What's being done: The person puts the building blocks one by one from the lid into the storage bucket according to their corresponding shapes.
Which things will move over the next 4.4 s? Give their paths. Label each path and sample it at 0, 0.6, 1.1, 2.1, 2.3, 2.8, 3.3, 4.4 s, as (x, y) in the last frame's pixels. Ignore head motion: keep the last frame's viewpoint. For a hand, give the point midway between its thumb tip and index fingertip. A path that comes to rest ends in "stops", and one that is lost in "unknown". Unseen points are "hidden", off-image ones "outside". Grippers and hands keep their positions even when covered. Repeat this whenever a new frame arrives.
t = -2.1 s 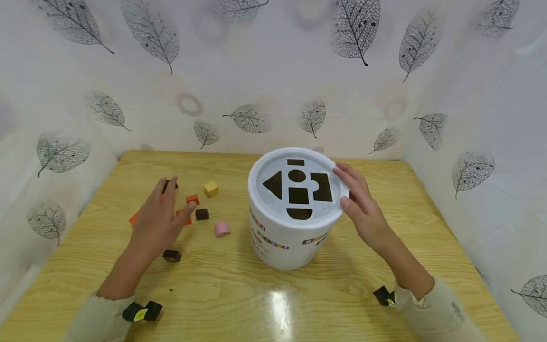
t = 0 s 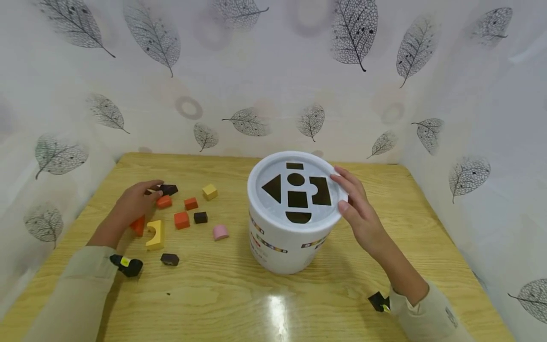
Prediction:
dark brown triangular block: (166, 189) (163, 189) (158, 189) (181, 183) (186, 184) (196, 185) (200, 189) (216, 196)
left hand: (163, 186) (160, 188) (156, 185) (178, 180) (182, 181) (191, 183) (199, 180) (218, 193)

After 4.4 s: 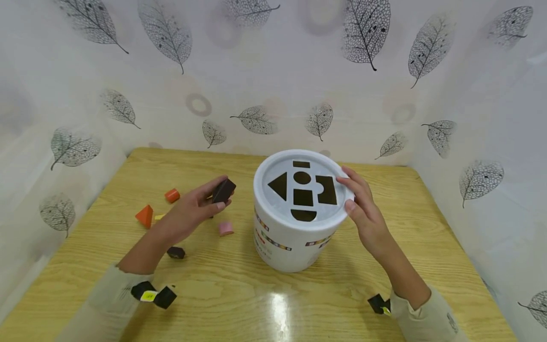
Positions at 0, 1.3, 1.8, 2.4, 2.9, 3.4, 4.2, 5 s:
dark brown triangular block: (223, 192) (228, 183) (255, 172) (278, 179) (279, 180) (279, 182) hidden hidden
left hand: (225, 190) (240, 184) (268, 178) (289, 182) (290, 184) (290, 187) (287, 180) (225, 174)

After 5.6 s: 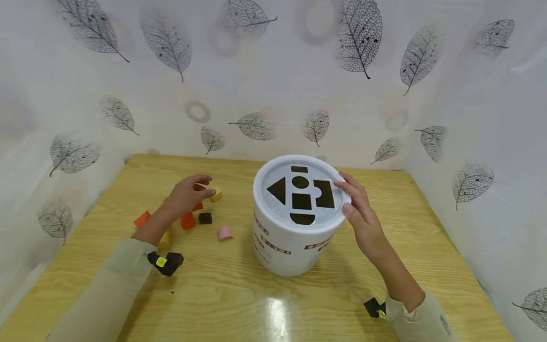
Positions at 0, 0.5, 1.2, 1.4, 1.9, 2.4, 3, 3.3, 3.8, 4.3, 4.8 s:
yellow cube block: (216, 194) (216, 194) (215, 193) (216, 193) (215, 187) (217, 172) (243, 163) (269, 176) (296, 189) (306, 196) (305, 198)
left hand: (213, 185) (213, 191) (214, 193) (215, 193) (214, 186) (215, 170) (242, 163) (266, 175) (293, 190) (304, 196) (305, 197)

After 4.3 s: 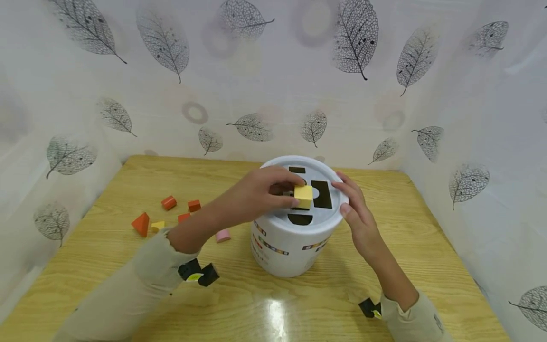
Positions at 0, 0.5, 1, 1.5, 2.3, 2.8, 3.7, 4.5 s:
left hand: (302, 196) (302, 197) (302, 199) (286, 187) (222, 189) (192, 204) (188, 218) (189, 216)

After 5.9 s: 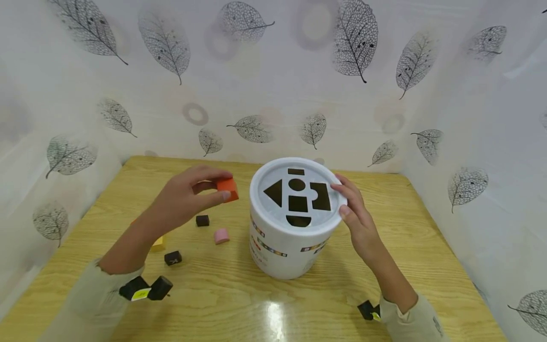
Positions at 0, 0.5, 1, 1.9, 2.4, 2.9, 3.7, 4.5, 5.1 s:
orange cube block: (227, 190) (262, 187) (291, 192) (300, 200) hidden hidden hidden hidden hidden
left hand: (230, 188) (266, 187) (297, 192) (307, 200) (302, 194) (270, 186) (211, 201) (200, 215) (202, 219)

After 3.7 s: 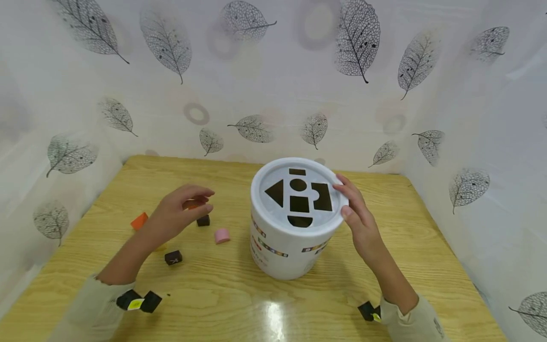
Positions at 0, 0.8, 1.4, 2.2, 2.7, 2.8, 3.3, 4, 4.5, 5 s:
dark brown rectangular block: (203, 220) (203, 220) (203, 220) (206, 205) (214, 191) (215, 184) (260, 167) (292, 162) (300, 167) (300, 169)
left hand: (212, 201) (201, 215) (202, 219) (205, 203) (212, 190) (213, 183) (259, 166) (292, 161) (300, 164) (299, 166)

